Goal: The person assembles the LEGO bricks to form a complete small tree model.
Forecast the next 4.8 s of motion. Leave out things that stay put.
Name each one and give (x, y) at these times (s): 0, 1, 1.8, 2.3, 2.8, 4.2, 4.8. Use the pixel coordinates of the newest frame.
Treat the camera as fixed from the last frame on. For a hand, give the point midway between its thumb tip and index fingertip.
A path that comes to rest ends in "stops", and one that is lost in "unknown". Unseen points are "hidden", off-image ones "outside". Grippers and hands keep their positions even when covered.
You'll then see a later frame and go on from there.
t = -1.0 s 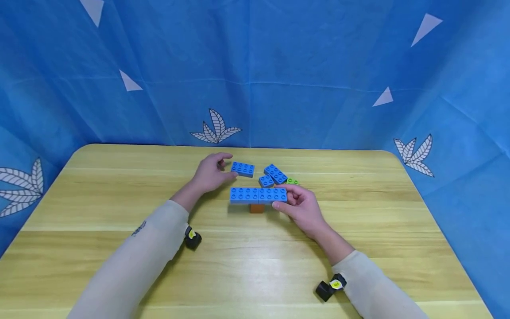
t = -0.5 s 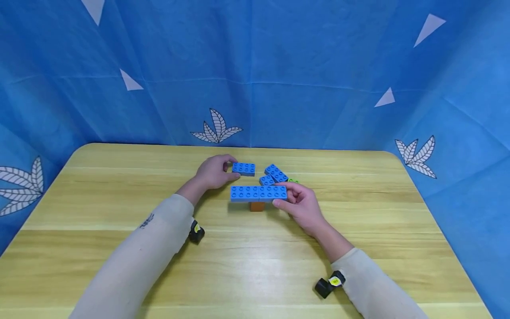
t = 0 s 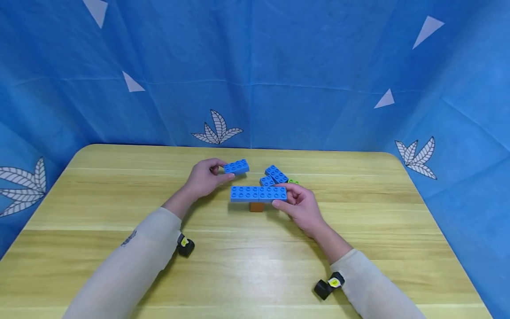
blue 2x4 LEGO brick: (237, 167) (250, 184) (251, 189) (252, 189) (250, 192) (252, 188) (252, 187)
left hand: (233, 170) (246, 185) (248, 191) (248, 191) (248, 194) (247, 190) (247, 189)

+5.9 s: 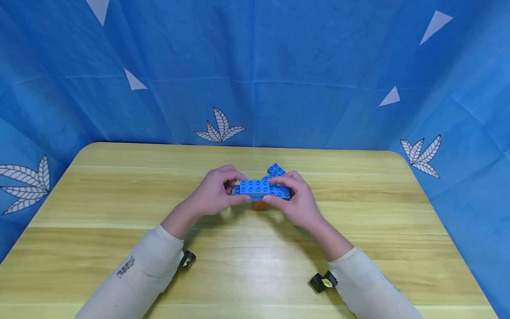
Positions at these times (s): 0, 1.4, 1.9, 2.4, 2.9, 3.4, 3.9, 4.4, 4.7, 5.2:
small blue 2x2 LEGO brick: (267, 178) (267, 178) (267, 178) (270, 180) (279, 179) (283, 181) (275, 187) stops
right hand: (268, 189) (280, 180) (285, 192) (278, 186) (284, 182) (288, 183) (279, 187) (274, 188) stops

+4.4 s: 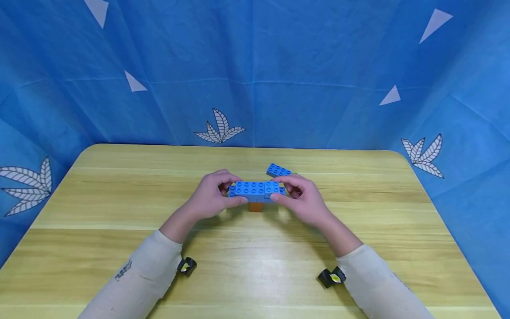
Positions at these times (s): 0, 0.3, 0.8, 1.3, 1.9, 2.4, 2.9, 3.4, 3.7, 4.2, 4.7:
blue 2x4 LEGO brick: (279, 171) (279, 171) (279, 171) (279, 171) (279, 172) (280, 165) (275, 167) (261, 181) stops
left hand: (247, 191) (248, 192) (248, 191) (247, 190) (248, 191) (247, 191) (248, 191) (249, 190) (249, 190) (252, 181) (252, 182)
right hand: (274, 189) (274, 190) (272, 191) (292, 177) (284, 174) (285, 170) (283, 172) (269, 183) stops

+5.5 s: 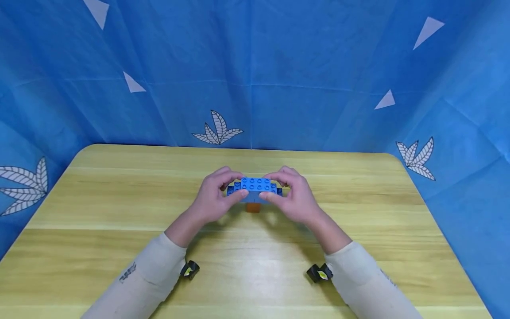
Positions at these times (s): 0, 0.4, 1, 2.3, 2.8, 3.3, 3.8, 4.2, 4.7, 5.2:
lime green LEGO brick: (292, 179) (292, 179) (292, 179) (267, 173) (259, 178) (257, 179) (256, 179) (257, 179) (257, 180) (257, 170)
left hand: (249, 184) (251, 189) (250, 189) (250, 188) (250, 188) (250, 187) (251, 187) (250, 187) (235, 192) (235, 187)
right hand: (262, 186) (270, 182) (294, 180) (271, 175) (262, 179) (258, 181) (257, 180) (262, 182) (281, 192) (279, 188)

